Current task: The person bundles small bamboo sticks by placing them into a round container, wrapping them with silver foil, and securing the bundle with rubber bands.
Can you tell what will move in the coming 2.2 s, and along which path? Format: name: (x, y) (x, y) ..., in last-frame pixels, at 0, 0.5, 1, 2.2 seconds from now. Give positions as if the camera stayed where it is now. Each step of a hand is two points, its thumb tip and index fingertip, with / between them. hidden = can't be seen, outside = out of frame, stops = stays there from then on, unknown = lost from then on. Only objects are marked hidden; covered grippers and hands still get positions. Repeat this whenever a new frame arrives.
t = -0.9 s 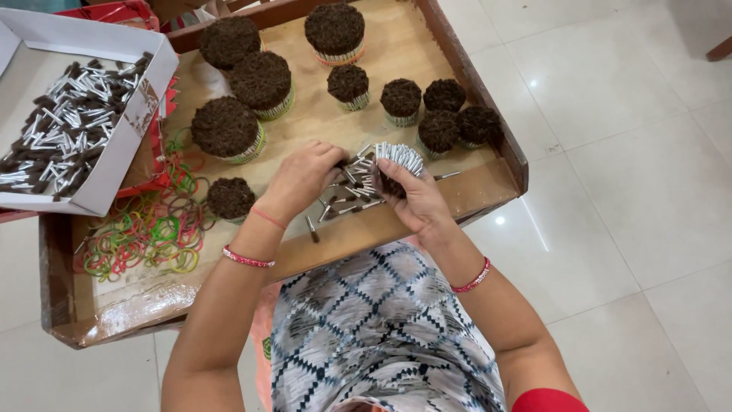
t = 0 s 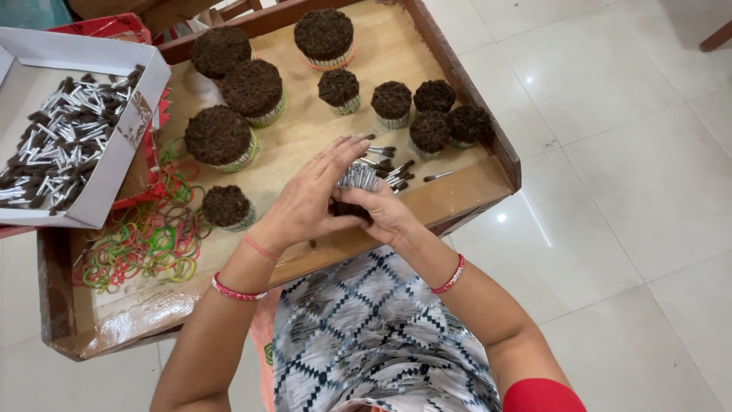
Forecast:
bundle of silver sticks with brown tips: (356, 190) (355, 197) (468, 183) (443, 191)
small pile of loose silver sticks: (390, 174) (390, 174) (366, 172) (367, 190)
left hand: (360, 218)/(367, 150) (364, 219)/(378, 163) (410, 183)/(414, 163) (371, 171)/(382, 158)
right hand: (344, 191)/(339, 178) (335, 188)/(331, 171) (461, 176)/(460, 164) (435, 187)/(427, 182)

